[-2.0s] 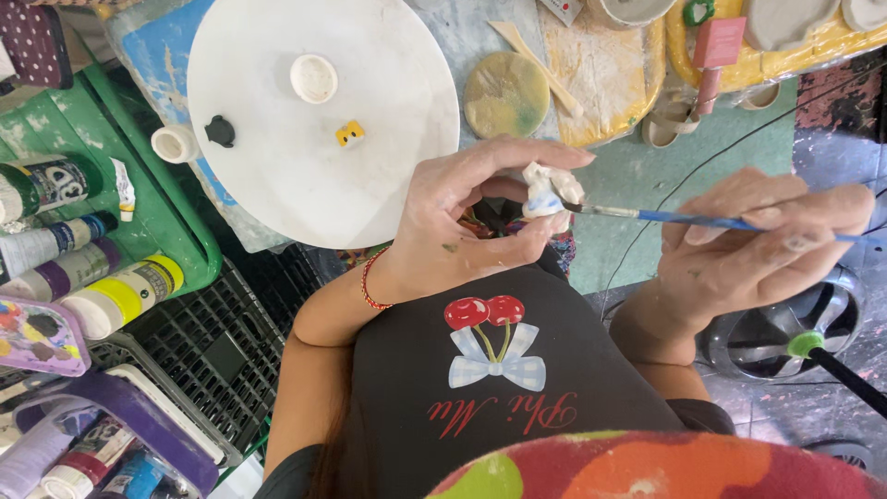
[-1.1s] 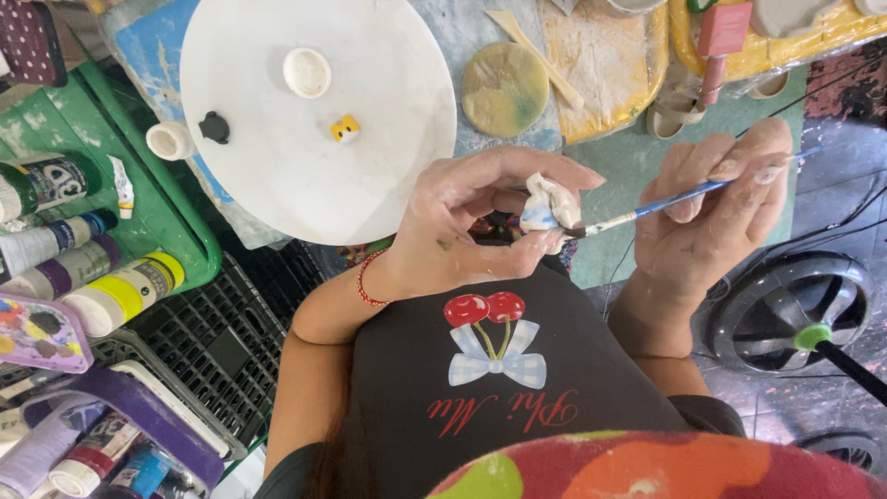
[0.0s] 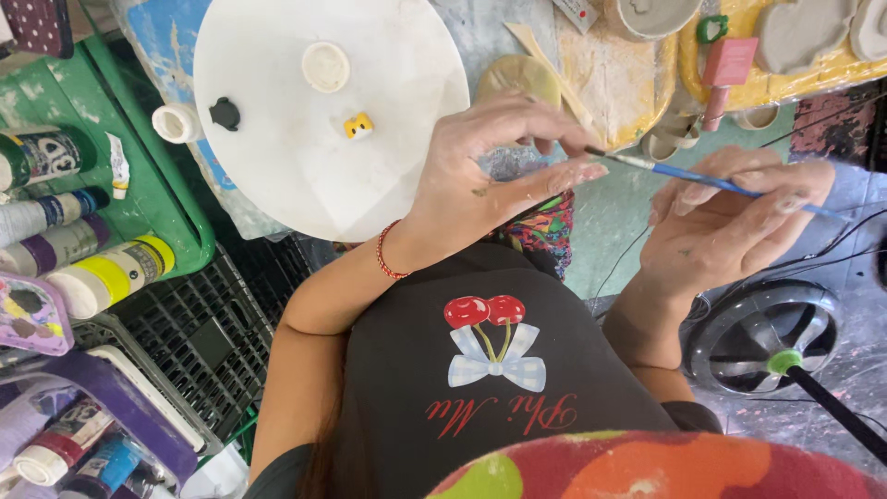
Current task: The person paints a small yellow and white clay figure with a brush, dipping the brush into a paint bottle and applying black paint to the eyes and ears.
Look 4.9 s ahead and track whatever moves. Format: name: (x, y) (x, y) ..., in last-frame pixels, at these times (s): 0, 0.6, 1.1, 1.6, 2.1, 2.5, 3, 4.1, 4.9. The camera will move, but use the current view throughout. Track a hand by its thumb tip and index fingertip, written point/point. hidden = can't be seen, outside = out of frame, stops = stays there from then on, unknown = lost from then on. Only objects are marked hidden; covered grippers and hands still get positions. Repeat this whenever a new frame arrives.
blue paintbrush: (714, 182) (713, 205) (715, 211) (726, 212) (717, 230) (709, 254) (705, 221) (710, 204) (546, 160)
left hand: (584, 177)/(587, 142) (577, 195)/(584, 167) (569, 184)/(585, 165) (543, 170)/(545, 160) (579, 209)/(587, 192) (572, 187)/(575, 184) (574, 202)/(582, 213) (460, 235)/(467, 250) (277, 118)/(203, 108)
right hand: (800, 196)/(747, 188) (792, 222)/(742, 195) (792, 225)/(738, 205) (827, 229)/(764, 211) (808, 250)/(765, 216) (760, 276)/(784, 236) (810, 233)/(747, 217) (787, 198)/(738, 190) (564, 154)/(564, 152)

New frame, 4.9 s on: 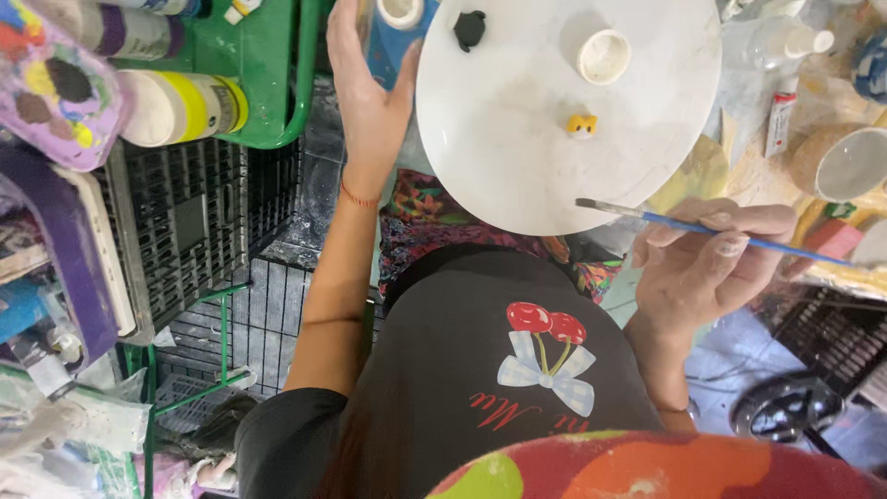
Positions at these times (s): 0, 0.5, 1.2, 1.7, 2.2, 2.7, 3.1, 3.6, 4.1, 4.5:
blue paintbrush: (710, 231) (654, 285) (599, 283) (607, 281) (609, 278) (620, 278) (685, 262) (711, 204) (685, 203) (670, 193)
small white paint bottle: (401, 11) (413, 124) (537, 167) (541, 172) (542, 173) (547, 175) (541, 169) (494, 66) (506, 85) (506, 85)
left hand: (415, 46)/outside (447, 147)/(395, 106) (560, 200)/(529, 159) (565, 209)/(536, 160) (569, 208)/(538, 162) (571, 212)/(542, 163) (565, 206)/(535, 157) (503, 96)/(462, 39) (537, 166)/(537, 133) (557, 145)/(550, 123)
right hand: (746, 237)/(724, 231) (662, 287)/(674, 276) (566, 262)/(594, 259) (574, 259)/(601, 246) (573, 256)/(602, 241) (581, 250)/(607, 235) (710, 259)/(728, 240) (758, 206)/(720, 204) (699, 192)/(692, 200) (692, 191)/(681, 193)

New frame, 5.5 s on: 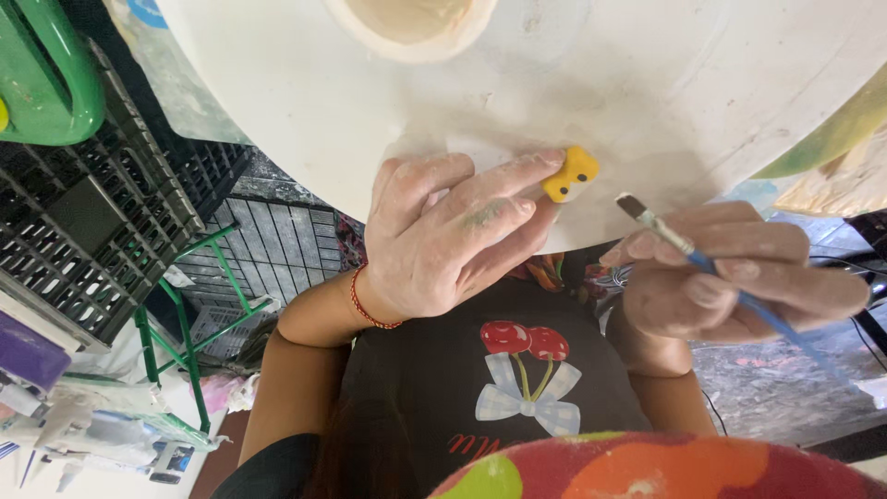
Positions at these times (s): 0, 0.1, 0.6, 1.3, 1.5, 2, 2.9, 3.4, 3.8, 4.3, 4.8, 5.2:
blue paintbrush: (728, 284) (727, 304) (724, 337) (731, 331) (735, 333) (735, 329) (851, 307) outside outside hidden hidden hidden
yellow and white clay figure: (571, 175) (573, 177) (592, 190) (591, 188) (594, 188) (594, 185) (580, 235) hidden hidden hidden hidden hidden
left hand: (522, 216)/(525, 188) (517, 225)/(519, 192) (547, 220)/(544, 212) (551, 218)/(544, 209) (546, 232)/(546, 212) (546, 230)/(543, 213) (552, 260)/(527, 255) unknown
right hand: (720, 283)/(739, 263) (694, 288)/(711, 258) (689, 303)/(732, 282) (704, 294)/(748, 286) (708, 304)/(758, 300) (691, 280)/(753, 280) (843, 319)/(845, 278) outside unknown

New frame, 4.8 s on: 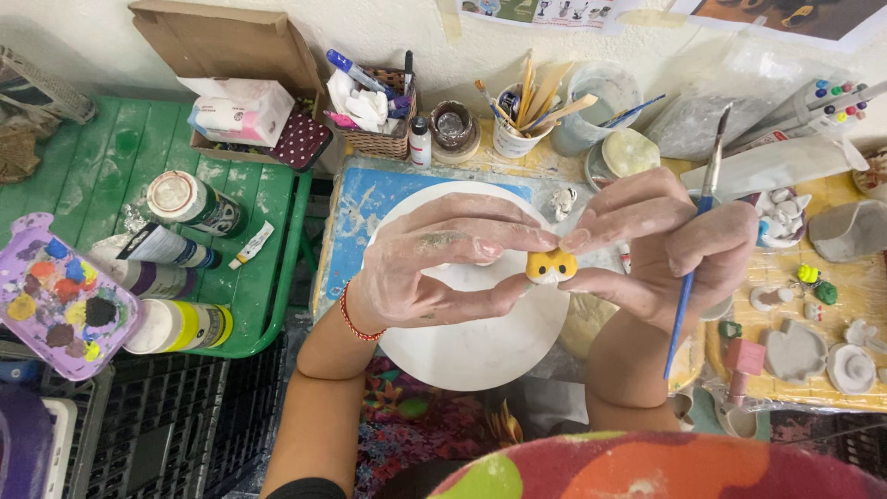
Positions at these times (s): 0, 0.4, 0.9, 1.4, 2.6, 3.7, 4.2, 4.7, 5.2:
blue paintbrush: (696, 243) (747, 213) (698, 305) (701, 336) (700, 338) (693, 341) (686, 338) (693, 346) (687, 342)
yellow and white clay figure: (552, 266) (549, 257) (533, 227) (549, 248) stops
left hand: (526, 288)/(513, 231) (534, 286)/(517, 241) (529, 269)/(493, 229) (541, 291)/(512, 246) (534, 280)/(489, 264) (538, 279)/(484, 288) (536, 278)/(478, 288) (533, 291)/(470, 291) (535, 280)/(478, 291)
right hand: (564, 285)/(675, 244) (731, 306)/(718, 238) (732, 296)/(689, 276) (674, 318)/(685, 297) (672, 314)/(693, 308) (675, 310)/(700, 298) (649, 311)/(685, 302) (673, 318)/(697, 305) (656, 312)/(686, 309)

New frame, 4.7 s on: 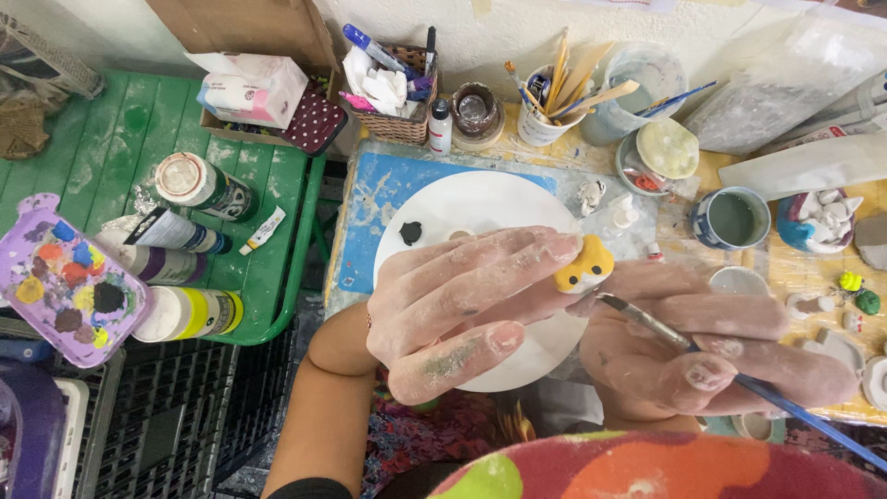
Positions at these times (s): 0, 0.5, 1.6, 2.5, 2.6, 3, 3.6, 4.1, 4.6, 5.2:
blue paintbrush: (739, 378) (735, 377) (730, 376) (736, 381) (738, 383) (740, 383) (748, 382) (729, 387) (732, 378) (661, 371)
left hand: (564, 308)/(501, 320) (567, 296)/(511, 322) (573, 288)/(538, 307) (569, 296)/(543, 314) (568, 296)/(543, 314) (572, 295)/(543, 317) (562, 322)/(501, 329) (570, 311)/(510, 326) (563, 320)/(496, 327) (564, 300)/(514, 322)
right hand: (720, 347)/(745, 330) (704, 341)/(734, 336) (706, 343)/(729, 323) (712, 340)/(752, 341) (709, 347)/(750, 343) (716, 341)/(764, 332) (737, 350)/(767, 337) (710, 362)/(746, 353) (746, 363)/(796, 345) (682, 377)/(674, 326)

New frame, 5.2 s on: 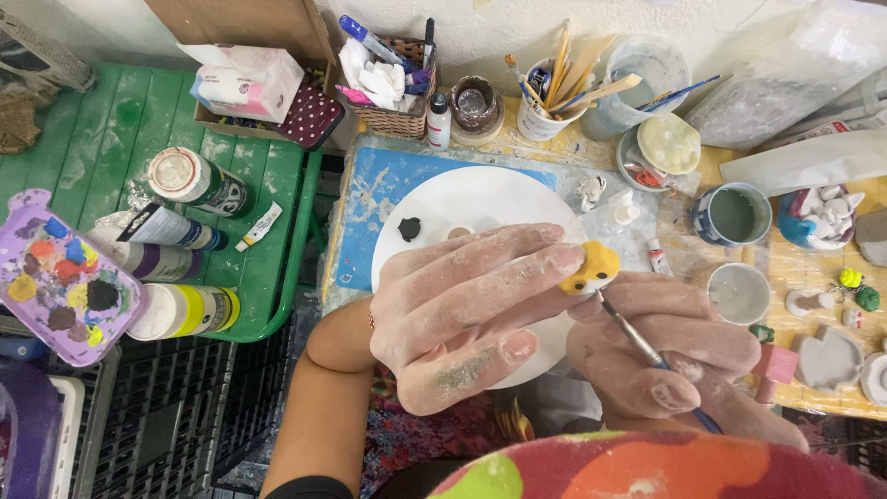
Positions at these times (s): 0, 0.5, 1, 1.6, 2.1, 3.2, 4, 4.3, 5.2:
blue paintbrush: (663, 367) (663, 366) (667, 366) (669, 368) (671, 365) (675, 367) (714, 374) (714, 373) (699, 375)
left hand: (565, 297)/(517, 320) (578, 294)/(526, 320) (575, 295)/(539, 318) (570, 301)/(538, 320) (573, 295)/(539, 318) (568, 289)/(533, 308) (570, 297)/(524, 326) (569, 296)/(536, 322) (572, 300)/(537, 313)
right hand: (685, 374)/(676, 322) (668, 348)/(668, 326) (649, 342)/(660, 339) (632, 322)/(694, 326) (691, 378)/(820, 420) (702, 376)/(810, 410) (703, 347)/(735, 342) (708, 347)/(741, 342) (694, 336)/(732, 337)

